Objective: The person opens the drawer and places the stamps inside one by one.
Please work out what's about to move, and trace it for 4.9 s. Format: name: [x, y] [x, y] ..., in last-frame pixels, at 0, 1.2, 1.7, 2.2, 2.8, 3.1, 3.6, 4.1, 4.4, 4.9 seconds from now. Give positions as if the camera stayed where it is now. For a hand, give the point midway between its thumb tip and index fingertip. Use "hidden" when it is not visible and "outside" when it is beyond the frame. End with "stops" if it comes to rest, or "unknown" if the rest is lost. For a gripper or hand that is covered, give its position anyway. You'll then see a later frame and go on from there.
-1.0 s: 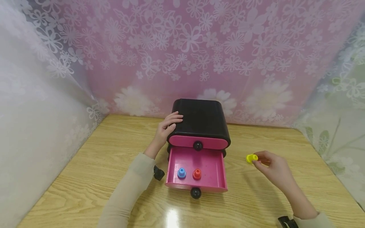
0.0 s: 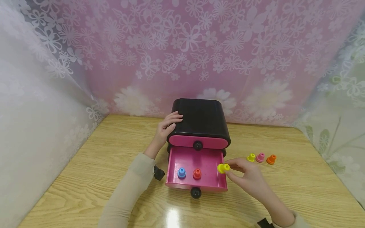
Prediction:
yellow stamp: [223, 168] [211, 174] stops
right hand: [229, 168] [216, 174] [214, 175] [213, 174] [214, 174] [213, 174] [209, 180] [197, 196] [194, 201] [196, 200]

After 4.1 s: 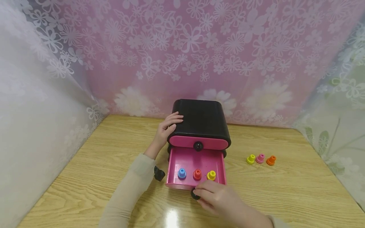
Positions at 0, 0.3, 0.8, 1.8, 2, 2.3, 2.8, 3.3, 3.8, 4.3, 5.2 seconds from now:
pink middle drawer with black knob: [197, 172] [197, 172] [197, 172] [197, 172] [197, 172] [197, 171] [198, 168] [197, 167] [198, 166] [197, 160] [197, 154]
right hand: [198, 196] [195, 202] [196, 201] [195, 205] [195, 206] [196, 201] [198, 192] [198, 188] [199, 184] [199, 172] [199, 160]

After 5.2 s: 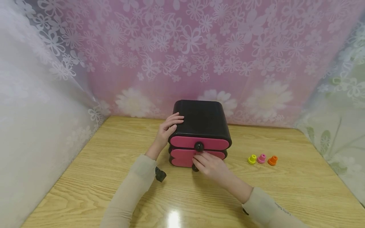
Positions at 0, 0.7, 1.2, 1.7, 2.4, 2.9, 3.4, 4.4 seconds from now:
pink bottom drawer with black knob: [191, 163] [191, 163] [191, 163] [191, 163] [194, 163] [194, 163] [194, 163] [196, 169]
right hand: [199, 160] [198, 159] [199, 162] [197, 170] [197, 172] [198, 171] [198, 171] [196, 185]

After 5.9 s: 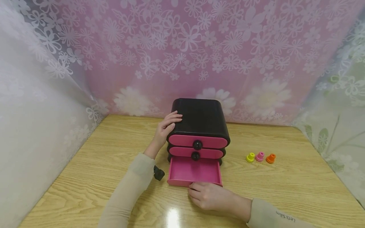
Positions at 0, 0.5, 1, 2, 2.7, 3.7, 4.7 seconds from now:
right hand: [195, 195] [195, 196] [195, 197] [209, 173] [226, 163] [261, 155] [282, 147]

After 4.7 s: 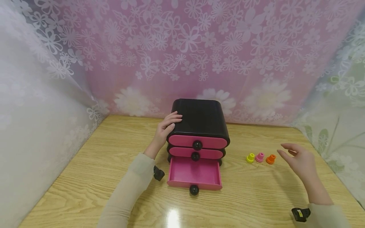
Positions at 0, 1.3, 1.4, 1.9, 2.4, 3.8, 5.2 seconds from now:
orange stamp: [271, 160] [270, 159] [270, 159] [270, 159] [271, 155] [238, 160] [197, 172]
right hand: [282, 148] [275, 157] [275, 157] [274, 157] [275, 154] [243, 159] [201, 171]

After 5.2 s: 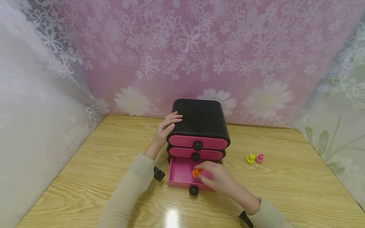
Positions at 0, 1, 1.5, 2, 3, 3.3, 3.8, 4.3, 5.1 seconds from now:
orange stamp: [197, 172] [181, 175] stops
right hand: [201, 172] [185, 174] [184, 173] [183, 174] [192, 174] [200, 174] [218, 168] [236, 164] [255, 155]

